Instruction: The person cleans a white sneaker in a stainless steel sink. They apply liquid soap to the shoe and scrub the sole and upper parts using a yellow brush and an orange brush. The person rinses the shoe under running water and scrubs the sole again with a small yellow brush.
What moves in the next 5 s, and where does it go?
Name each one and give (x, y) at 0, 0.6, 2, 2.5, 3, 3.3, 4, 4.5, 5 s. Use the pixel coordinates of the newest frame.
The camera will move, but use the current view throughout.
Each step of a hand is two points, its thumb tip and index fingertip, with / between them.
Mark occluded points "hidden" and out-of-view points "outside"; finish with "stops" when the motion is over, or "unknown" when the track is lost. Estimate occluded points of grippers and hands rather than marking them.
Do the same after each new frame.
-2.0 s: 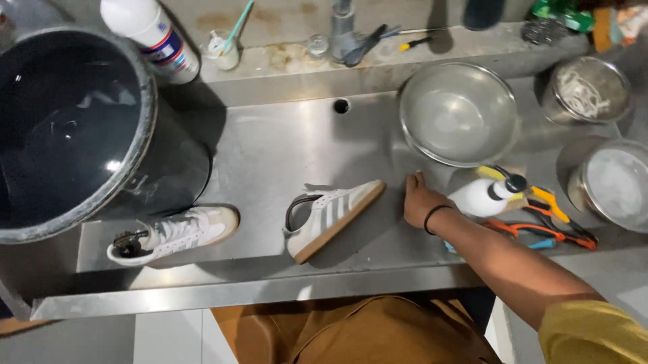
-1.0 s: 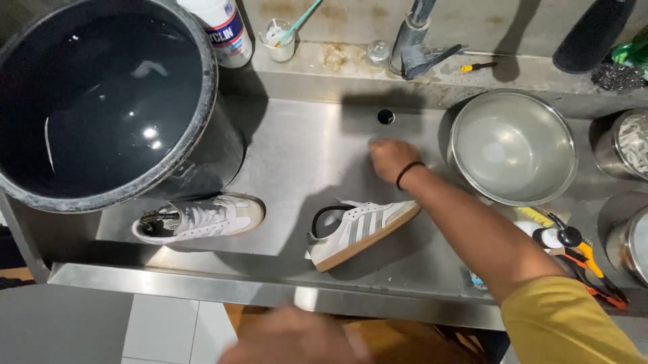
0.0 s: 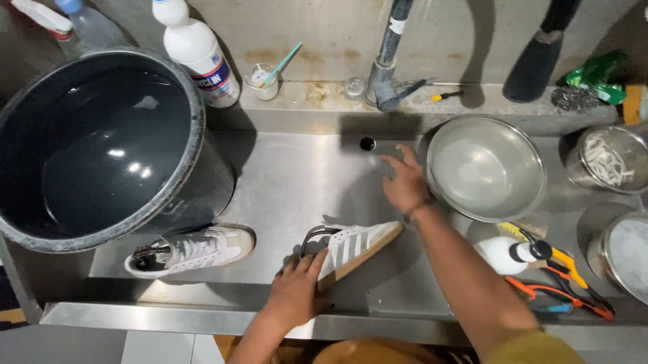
white sneaker with gum sole: (346, 251) (340, 220) (348, 217) (339, 218) (342, 219) (340, 221) stops
white pump soap bottle: (508, 254) (502, 257) (390, 265) (446, 258) (608, 227) (611, 231) stops
wooden brush with yellow bristles: (530, 261) (530, 261) (530, 261) (530, 261) (530, 261) (530, 261) (556, 242) (526, 191) (512, 223)
left hand: (329, 303)/(322, 249) (314, 244)/(317, 246) (348, 259)/(319, 226) (338, 259)/(312, 225) (338, 267)/(311, 226) stops
right hand: (390, 174)/(382, 161) (509, 264)/(545, 226) (369, 229)/(368, 199) (451, 247)/(483, 210) (616, 215)/outside (597, 232)/(646, 230) (565, 239)/(547, 237) (510, 200)/(527, 185) (500, 232)/(513, 200)

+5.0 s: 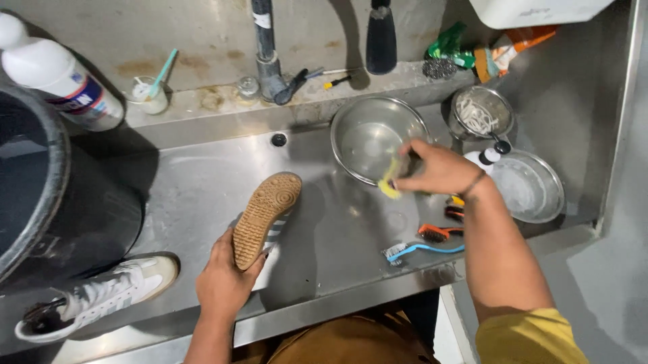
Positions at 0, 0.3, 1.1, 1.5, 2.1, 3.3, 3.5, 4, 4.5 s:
white sneaker with gum sole: (264, 219) (266, 218) (265, 214) (264, 216) (265, 217) (259, 213) (254, 215) (232, 234) (234, 226)
wooden brush with yellow bristles: (396, 174) (402, 219) (404, 221) (404, 221) (402, 223) (382, 150) (306, 185) (240, 219) (253, 202)
wooden brush with yellow bristles: (420, 185) (420, 185) (436, 176) (406, 166) (386, 200) stops
left hand: (265, 256)/(231, 228) (263, 257)/(232, 226) (261, 252)/(231, 223) (261, 256)/(229, 225) (261, 255)/(230, 224) (261, 249)/(216, 217) (258, 248)/(210, 215) (248, 254)/(188, 222) (253, 254)/(182, 227)
right hand: (395, 186)/(401, 157) (401, 228)/(413, 204) (428, 196)/(455, 157) (399, 194)/(420, 148) (402, 244)/(409, 204) (379, 159)/(390, 132) (309, 186)/(309, 172) (241, 225)/(232, 205) (254, 202)/(251, 188)

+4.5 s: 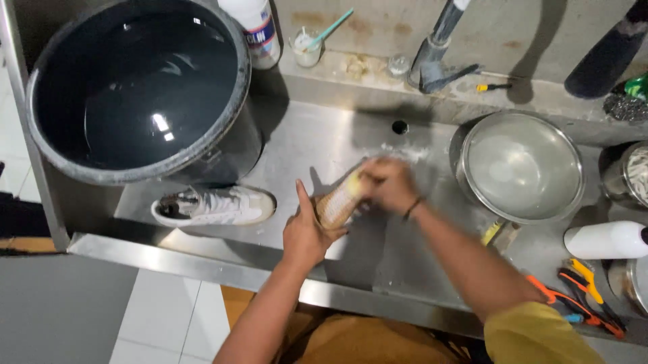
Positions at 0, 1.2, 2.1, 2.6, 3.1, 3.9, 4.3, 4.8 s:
white sneaker with gum sole: (341, 200) (348, 204) (355, 201) (358, 200) (355, 202) (359, 199) (356, 203) (350, 201)
wooden brush with yellow bristles: (360, 183) (369, 178) (397, 181) (366, 218) (389, 174) (410, 177) (396, 169) (372, 167)
left hand: (347, 232)/(299, 182) (348, 231)/(319, 194) (345, 235)/(327, 197) stops
right hand: (361, 184)/(362, 169) (360, 179)/(369, 166) (386, 186)/(386, 184) (364, 209)/(366, 200) (381, 171)/(387, 169) (396, 178)/(403, 169) (382, 166)/(392, 158) (368, 173)/(374, 160)

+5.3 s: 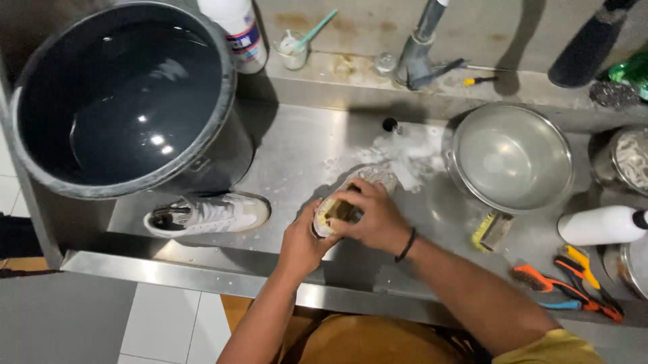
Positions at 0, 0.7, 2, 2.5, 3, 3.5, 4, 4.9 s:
white sneaker with gum sole: (351, 200) (344, 201) (358, 194) (334, 204) (322, 216) (331, 206) (333, 205) (345, 193)
wooden brush with yellow bristles: (338, 211) (377, 179) (426, 159) (351, 195) (356, 193) (393, 175) (421, 167) (381, 186)
left hand: (338, 237)/(318, 203) (341, 236)/(318, 201) (359, 223)/(344, 177) (329, 236)/(333, 193) (312, 254)/(311, 205) (303, 254)/(307, 208) (320, 249)/(311, 205) (359, 206)/(355, 184)
right hand: (338, 207)/(342, 186) (366, 187)/(368, 180) (423, 159)/(432, 145) (353, 195)/(358, 175) (355, 190)/(352, 179) (380, 178)/(383, 166) (414, 169)/(423, 153) (381, 189)/(387, 166)

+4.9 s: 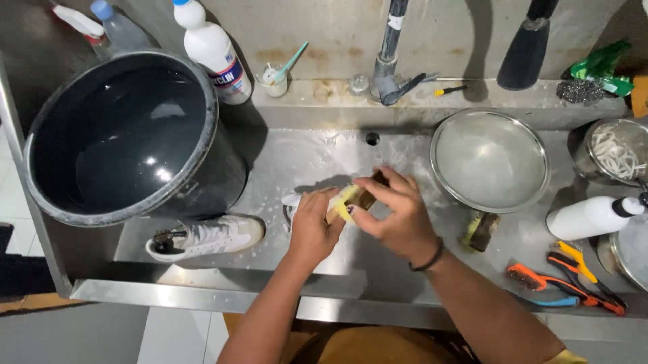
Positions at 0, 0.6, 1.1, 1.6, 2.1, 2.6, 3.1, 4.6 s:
white sneaker with gum sole: (329, 207) (326, 218) (306, 232) (306, 222) (311, 222) (307, 226) (316, 216) (326, 197)
wooden brush with yellow bristles: (359, 197) (372, 198) (327, 223) (333, 212) (371, 195) (344, 208) (466, 165) (418, 235)
left hand: (344, 218)/(338, 198) (341, 228)/(332, 206) (319, 248)/(308, 223) (309, 245)/(290, 232) (297, 249)/(276, 239) (298, 255)/(276, 247) (336, 241)/(320, 198) (321, 191)/(284, 173)
right hand: (360, 201)/(363, 178) (370, 194)/(372, 179) (333, 220)/(333, 200) (337, 217)/(336, 199) (359, 198)/(363, 187) (341, 210)/(343, 195) (448, 168)/(466, 156) (428, 207)/(423, 195)

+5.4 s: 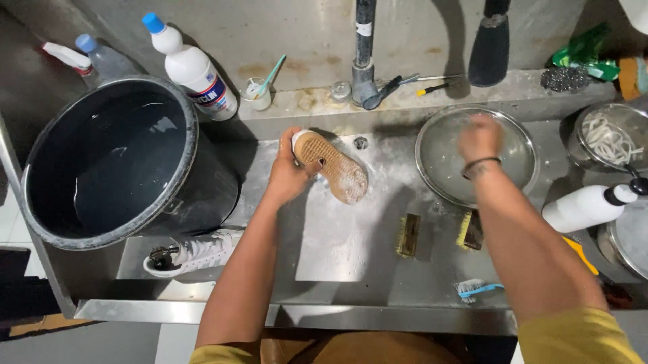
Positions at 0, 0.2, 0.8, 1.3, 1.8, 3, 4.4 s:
white sneaker with gum sole: (329, 167) (334, 165) (335, 168) (324, 196) (324, 194) (324, 199) (332, 203)
small black pick tool with yellow end: (430, 90) (430, 90) (430, 90) (430, 93) (473, 108) (335, 172) (351, 154)
left hand: (324, 163)/(300, 131) (330, 157)/(307, 125) (324, 155)/(302, 130) (304, 173)/(285, 155) (307, 176)/(295, 155) (315, 187)/(298, 161) (318, 187)/(304, 165)
right hand: (463, 129)/(462, 123) (428, 127)/(425, 127) (436, 135)/(429, 136) (438, 95)/(427, 89) (469, 114)/(476, 106) (320, 166)/(322, 169) (342, 149)/(344, 151)

